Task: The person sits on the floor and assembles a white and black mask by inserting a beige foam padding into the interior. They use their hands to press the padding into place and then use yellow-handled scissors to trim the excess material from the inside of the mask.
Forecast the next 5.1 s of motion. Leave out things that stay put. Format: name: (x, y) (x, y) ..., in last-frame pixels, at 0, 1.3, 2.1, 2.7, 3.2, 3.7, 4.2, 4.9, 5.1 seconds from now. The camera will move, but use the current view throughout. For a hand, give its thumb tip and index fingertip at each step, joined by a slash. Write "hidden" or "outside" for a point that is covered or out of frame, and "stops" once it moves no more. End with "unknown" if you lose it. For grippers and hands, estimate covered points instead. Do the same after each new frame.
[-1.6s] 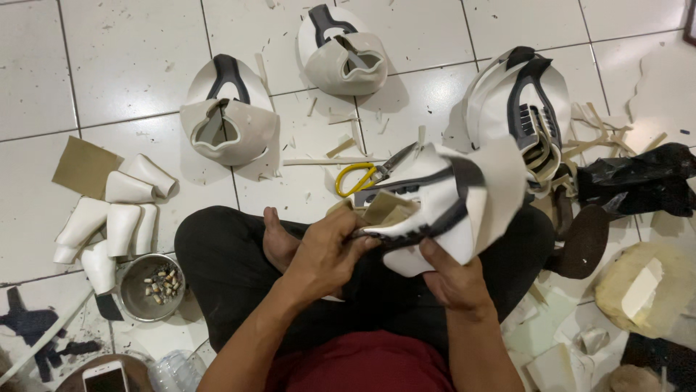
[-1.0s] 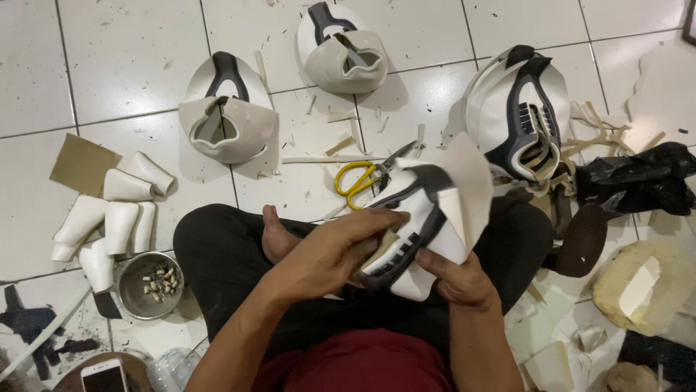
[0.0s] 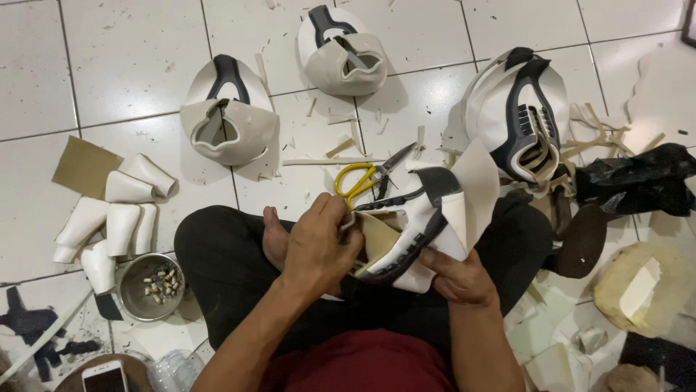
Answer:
white and black shoe upper (mask-like piece) with beige lining: (419, 223) (419, 208) (412, 210) (411, 213) (407, 213) (400, 212) (412, 208) stops
left hand: (355, 234)/(346, 230) (397, 255)/(392, 228) (394, 252)/(388, 237) (379, 235)/(384, 234) (376, 240)/(385, 229) (373, 234)/(378, 229) (362, 232)/(376, 242) (362, 228)/(360, 231) (351, 218)/(363, 235)
right hand: (422, 260)/(421, 221) (405, 244)/(412, 216) (405, 244)/(413, 221) (411, 255)/(417, 225) (409, 255)/(412, 222) (387, 261)/(407, 225) (422, 247)/(427, 217) (411, 245)/(416, 213) (421, 233)/(421, 209)

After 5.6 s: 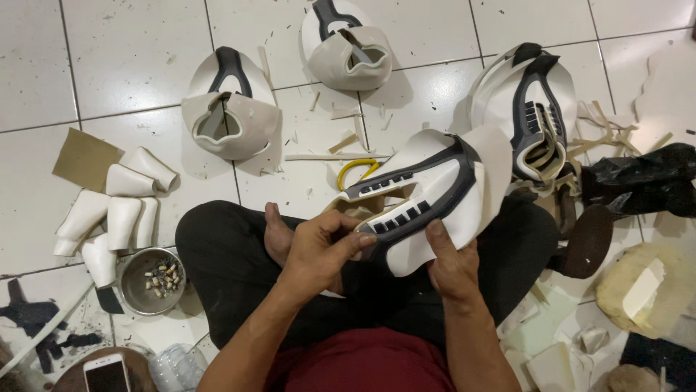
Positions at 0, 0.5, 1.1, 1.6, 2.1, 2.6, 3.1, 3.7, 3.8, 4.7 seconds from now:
white and black shoe upper (mask-like piece) with beige lining: (424, 199) (425, 201) (424, 200) (416, 202) (414, 205) (400, 198) (385, 201) (372, 195) (368, 192) (396, 195)
left hand: (373, 240)/(369, 229) (370, 236)/(371, 239) (349, 201)/(366, 232) (359, 223)/(358, 229) (372, 234)/(360, 233) (382, 246)/(383, 230) (372, 234)/(371, 216) (355, 223)/(354, 212) (353, 221)/(350, 211) (365, 233)/(365, 224)
right hand: (439, 233)/(433, 212) (441, 229)/(436, 205) (431, 226)/(427, 199) (422, 225)/(420, 202) (429, 227)/(422, 207) (413, 239)/(416, 213) (394, 255)/(392, 237) (409, 243)/(397, 235) (409, 239)/(398, 238) (398, 248)/(404, 211)

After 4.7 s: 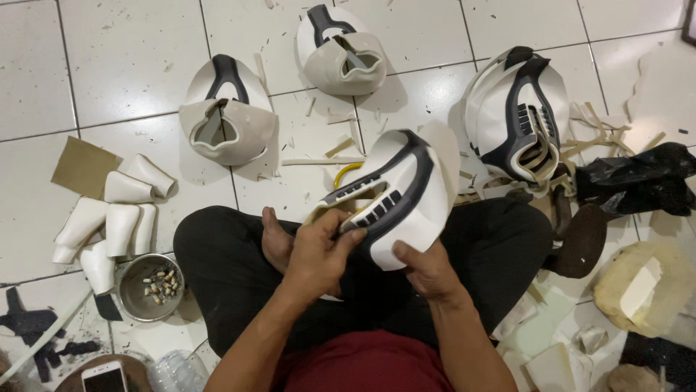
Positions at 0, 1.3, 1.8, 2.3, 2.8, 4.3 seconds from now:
white and black shoe upper (mask-like piece) with beige lining: (391, 198) (398, 202) (375, 189) (315, 217) (331, 214) (307, 210)
left hand: (361, 236)/(360, 228) (380, 257)/(367, 227) (301, 218)/(327, 213) (331, 249)/(325, 230) (336, 265)/(337, 234) (321, 254)/(319, 221)
right hand: (394, 251)/(399, 215) (413, 223)/(409, 209) (422, 231)/(410, 215) (367, 267)/(374, 230) (369, 249)/(373, 232) (343, 274)/(356, 265)

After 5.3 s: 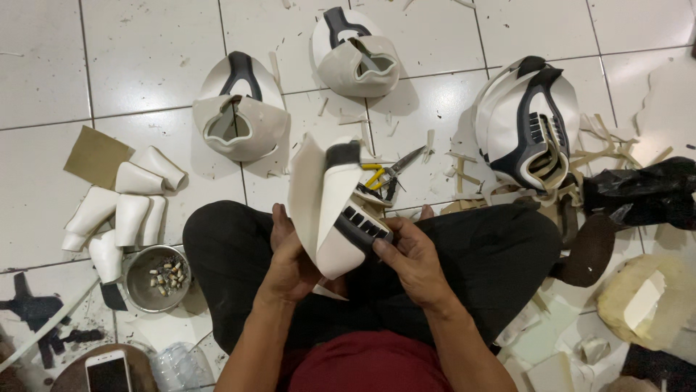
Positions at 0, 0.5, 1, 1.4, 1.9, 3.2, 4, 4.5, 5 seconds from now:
white and black shoe upper (mask-like piece) with beige lining: (337, 209) (351, 225) (367, 212) (380, 206) (380, 209) (347, 201) (337, 205) (335, 201) (346, 201)
left hand: (314, 228)/(326, 211) (339, 257)/(343, 257) (346, 250)/(351, 230) (348, 273)/(361, 228) (359, 257)/(366, 236) (356, 240)/(356, 230) (361, 243)/(356, 230) (359, 234)/(346, 209) (359, 212)/(335, 205)
right hand: (377, 247)/(377, 232) (368, 269)/(365, 249) (385, 236)/(384, 235) (392, 232)/(393, 232) (386, 241)/(381, 248) (382, 240)/(378, 252) (358, 257)/(368, 252) (385, 229)/(379, 257) (361, 276)/(376, 277)

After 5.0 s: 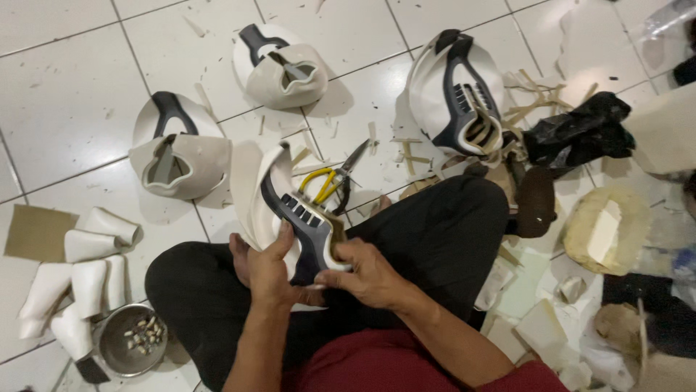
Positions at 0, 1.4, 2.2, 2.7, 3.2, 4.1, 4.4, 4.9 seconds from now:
white and black shoe upper (mask-like piece) with beige lining: (288, 216) (300, 230) (285, 218) (283, 232) (286, 245) (267, 258) (257, 260) (276, 255)
left hand: (301, 224)/(282, 221) (315, 238)/(306, 225) (306, 259)/(301, 236) (295, 265)/(295, 244) (290, 277)/(287, 246) (272, 282)/(275, 255) (269, 285)/(266, 257) (284, 286)/(282, 257)
right hand: (320, 284)/(336, 281) (339, 262)/(345, 251) (330, 259)/(345, 256) (323, 269)/(337, 287) (329, 284)/(328, 286) (287, 288)/(289, 285) (275, 279)/(274, 275) (297, 275)/(298, 270)

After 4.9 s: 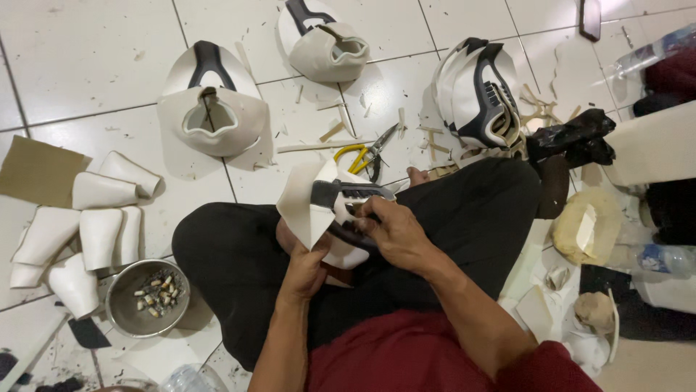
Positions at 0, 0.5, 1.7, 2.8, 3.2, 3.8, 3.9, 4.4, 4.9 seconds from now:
white and black shoe upper (mask-like piece) with beige lining: (331, 210) (323, 196) (398, 197) (408, 205) (423, 174) (416, 164) (409, 165) (419, 168) (412, 173)
left hand: (331, 244)/(328, 218) (285, 216)/(305, 195) (407, 209)/(408, 196) (405, 216)/(399, 200) (421, 220)/(418, 206) (408, 249)/(400, 210) (401, 228)/(395, 222) (399, 215)/(391, 208) (381, 211)/(379, 206)
right hand: (360, 226)/(360, 222) (424, 192)/(418, 191) (428, 220)/(424, 186) (427, 208)/(421, 177) (432, 227)/(436, 201) (411, 227)/(407, 207) (404, 233)/(398, 209) (389, 229)/(384, 203) (389, 232)/(382, 212)

